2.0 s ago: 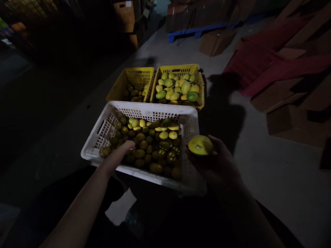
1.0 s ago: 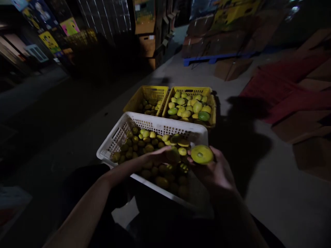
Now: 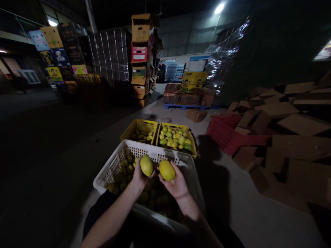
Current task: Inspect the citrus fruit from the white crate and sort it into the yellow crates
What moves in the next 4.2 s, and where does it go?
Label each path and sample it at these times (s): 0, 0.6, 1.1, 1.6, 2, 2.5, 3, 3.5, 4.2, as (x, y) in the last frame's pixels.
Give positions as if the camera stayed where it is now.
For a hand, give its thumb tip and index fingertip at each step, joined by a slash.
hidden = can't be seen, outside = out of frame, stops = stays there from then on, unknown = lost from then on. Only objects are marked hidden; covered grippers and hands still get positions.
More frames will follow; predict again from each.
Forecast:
yellow oval citrus fruit: (167, 170) (169, 174) (168, 171) (169, 170) (170, 169) (173, 172) (174, 176) (169, 175) (173, 177)
left hand: (143, 156)/(148, 158) (145, 160)/(150, 159) (145, 159)/(150, 156) (142, 160)/(148, 158) (142, 161)/(148, 158) (144, 157)/(151, 156) (146, 159)/(152, 157) (144, 156)/(150, 155) (148, 157)/(154, 162)
right hand: (168, 161)/(166, 162) (170, 164)/(169, 166) (170, 164)/(171, 163) (167, 174)/(173, 162) (169, 171)/(173, 162) (173, 162)/(171, 162) (175, 166)/(175, 166) (170, 166)/(166, 166) (174, 164)/(167, 167)

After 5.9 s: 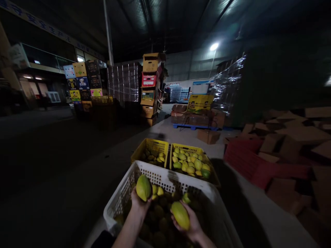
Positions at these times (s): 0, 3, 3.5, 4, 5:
left hand: (142, 183)/(144, 176) (143, 208)/(140, 211) unknown
right hand: (178, 198)/(177, 203) outside outside outside unknown

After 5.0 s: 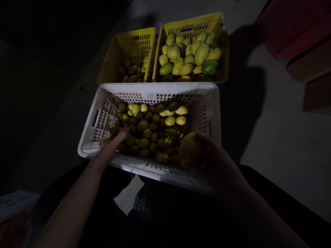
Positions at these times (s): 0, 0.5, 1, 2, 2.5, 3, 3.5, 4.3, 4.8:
pale yellow citrus fruit: hidden (195, 139) (186, 116) (131, 128) (146, 127) (155, 128) (169, 112) (163, 114) (158, 129)
small yellow-green citrus fruit: hidden hidden (125, 102) (110, 116) (116, 117) (124, 118) (118, 119) (125, 116) (128, 116)
left hand: (129, 135)/(131, 130) (135, 132)/(132, 127) (123, 102)/(126, 104) (92, 105)/(112, 104) unknown

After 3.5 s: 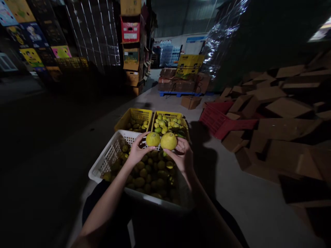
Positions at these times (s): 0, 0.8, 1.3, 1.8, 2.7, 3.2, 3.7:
pale yellow citrus fruit: (169, 141) (166, 143) (164, 148) (163, 148) (168, 152) (171, 154) (170, 156)
small yellow-green citrus fruit: (153, 140) (152, 141) (149, 143) (148, 145) (151, 146) (151, 149) (147, 152)
left hand: (156, 148)/(151, 133) (154, 142)/(151, 137) (154, 142)/(150, 140) (141, 140)/(149, 139) (149, 136)/(155, 139) (150, 139)/(157, 140) (147, 140)/(151, 139)
right hand: (164, 149)/(173, 138) (167, 144)/(166, 140) (160, 148)/(165, 145) (168, 143)/(162, 143) unknown

